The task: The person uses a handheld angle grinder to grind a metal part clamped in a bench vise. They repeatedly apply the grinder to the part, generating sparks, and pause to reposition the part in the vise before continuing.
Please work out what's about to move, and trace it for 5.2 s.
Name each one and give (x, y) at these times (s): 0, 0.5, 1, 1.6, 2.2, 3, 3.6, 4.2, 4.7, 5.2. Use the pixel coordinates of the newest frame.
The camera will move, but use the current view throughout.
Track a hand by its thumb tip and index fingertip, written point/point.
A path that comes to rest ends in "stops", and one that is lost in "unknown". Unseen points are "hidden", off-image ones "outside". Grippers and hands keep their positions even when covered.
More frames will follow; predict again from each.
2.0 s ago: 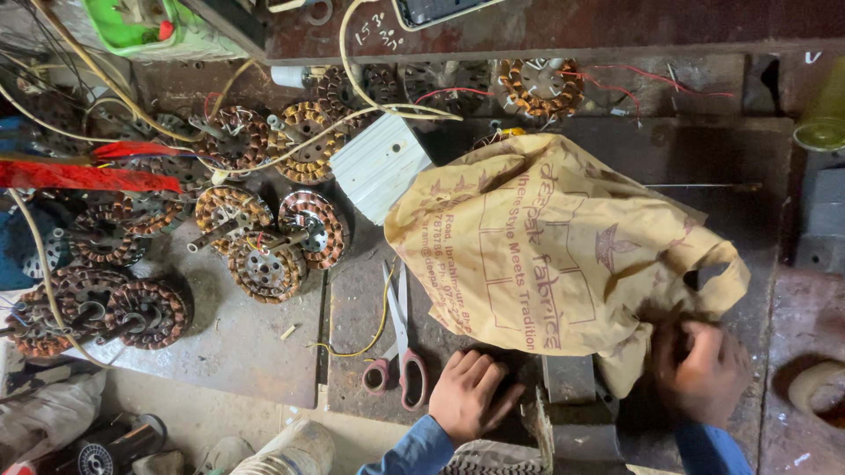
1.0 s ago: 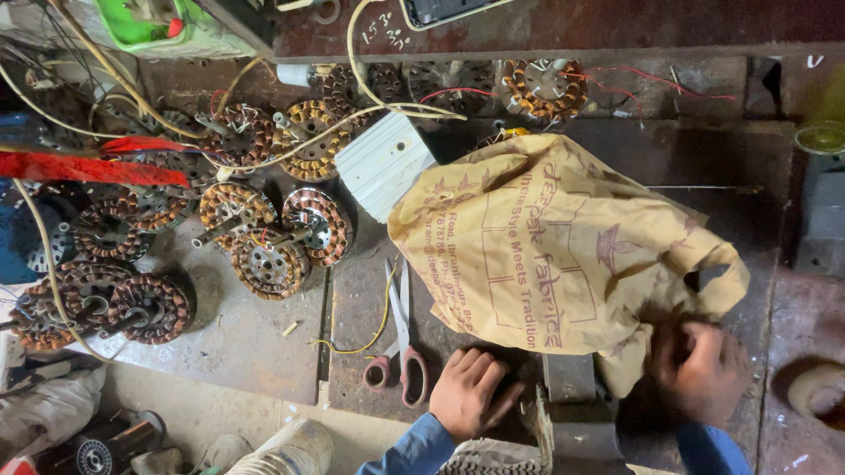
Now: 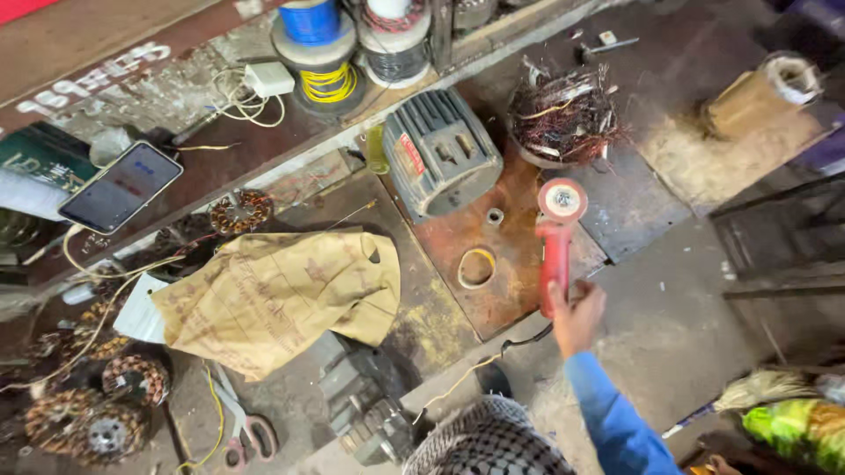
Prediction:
red angle grinder: (556, 245) (545, 267) (531, 373) (504, 434) (439, 404) (431, 408) (431, 406) stops
left hand: (338, 414)/(324, 404) (528, 439)/(497, 403) (559, 454)/(519, 370) outside/(518, 451) (511, 469)/(474, 410) (504, 465)/(477, 420) (503, 460)/(484, 420) stops
right hand: (546, 281)/(572, 283) (523, 282)/(528, 277) (542, 366)/(516, 331) (529, 419)/(495, 400) (423, 412)/(419, 390) (414, 414)/(412, 395) (416, 409)/(410, 385) (417, 408)/(410, 380) (418, 400)/(414, 379) (419, 394)/(414, 374)

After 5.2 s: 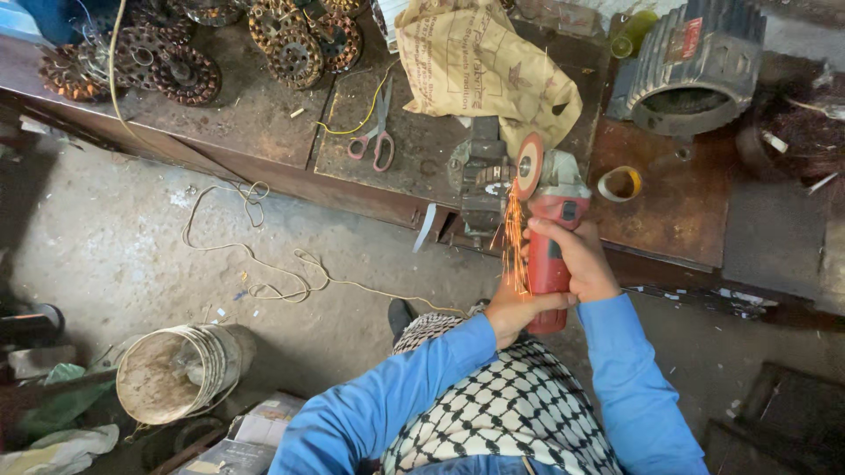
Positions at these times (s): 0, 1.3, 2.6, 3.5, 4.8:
red angle grinder: (553, 230) (554, 229) (555, 222) (577, 243) (556, 236)
right hand: (538, 224)/(537, 213) (538, 224)/(537, 215) (537, 218)/(537, 208) (560, 240)/(567, 223) (539, 228)/(546, 211)

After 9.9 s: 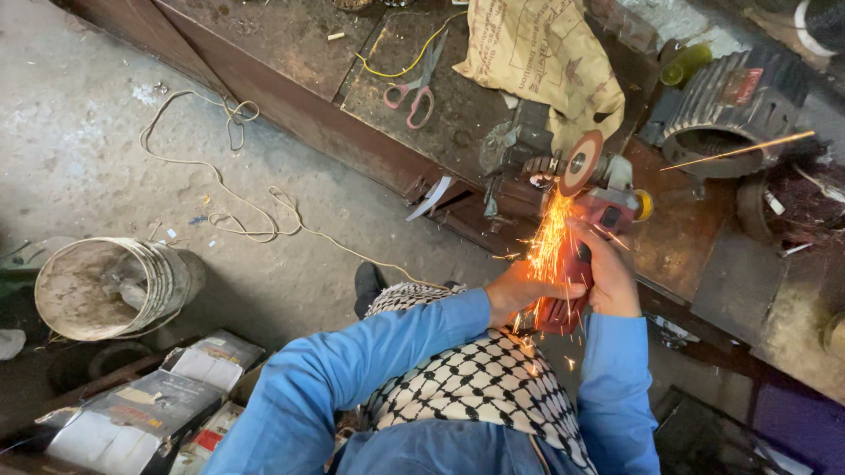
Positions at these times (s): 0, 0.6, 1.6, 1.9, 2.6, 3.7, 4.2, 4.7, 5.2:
red angle grinder: (585, 235) (587, 236) (586, 233) (603, 242) (587, 266) (579, 239) stops
left hand: (575, 289)/(580, 277) (577, 292)/(577, 275) (575, 290)/(575, 285) (588, 307)/(585, 291) (580, 329)/(575, 314) (574, 297)/(570, 283) stops
right hand: (575, 223)/(581, 215) (576, 224)/(579, 217) (575, 224)/(575, 217) (594, 234)/(599, 227) (571, 256)/(576, 244) (565, 229)/(568, 219) (563, 229)/(569, 218) (563, 226)/(576, 211) (566, 226)/(574, 213)

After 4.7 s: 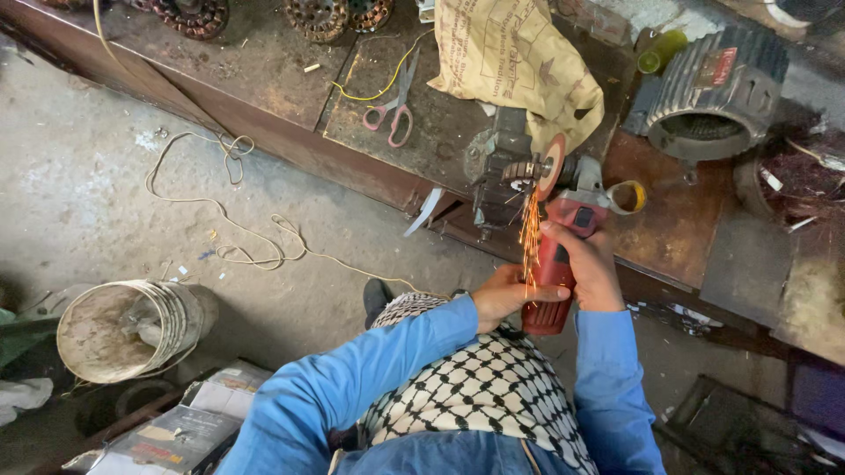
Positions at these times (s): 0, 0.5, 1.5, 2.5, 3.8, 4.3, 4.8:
red angle grinder: (562, 235) (563, 234) (586, 240) (684, 303) (612, 277) (587, 258) (582, 281)
left hand: (563, 294)/(560, 279) (562, 293)/(560, 283) (574, 314)/(574, 292) (644, 361)/(640, 344) (613, 372)/(626, 355) (598, 363)/(614, 345) (586, 362)/(578, 353)
right hand: (547, 226)/(559, 210) (550, 226)/(557, 212) (576, 231)/(577, 221) (703, 321)/(657, 283) (587, 271)/(587, 266) (563, 257)/(571, 252) (574, 277)/(566, 271)

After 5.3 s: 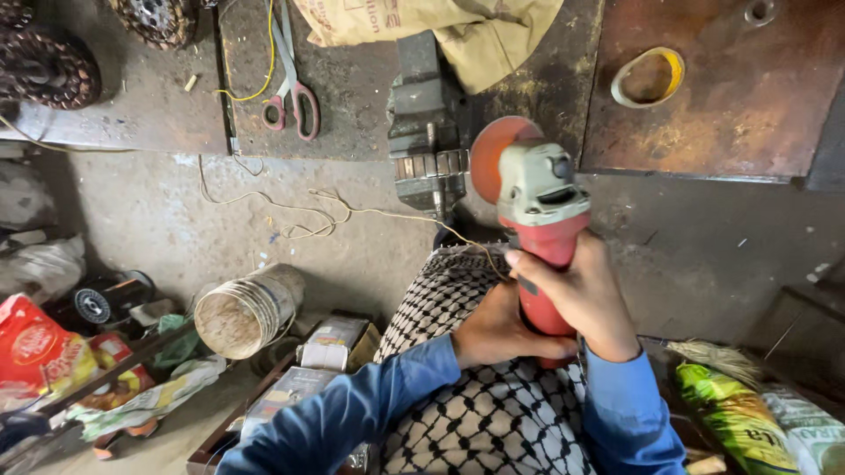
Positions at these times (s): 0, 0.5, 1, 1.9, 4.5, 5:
red angle grinder: (544, 237) (534, 235) (539, 231) (750, 174) hidden hidden
left hand: (569, 354)/(570, 312) (565, 353)/(567, 316) (564, 351)/(567, 307) (649, 217)/(655, 188) unknown
right hand: (513, 256)/(516, 221) (504, 256)/(512, 226) (510, 251)/(516, 237) (678, 180)/(698, 170) unknown

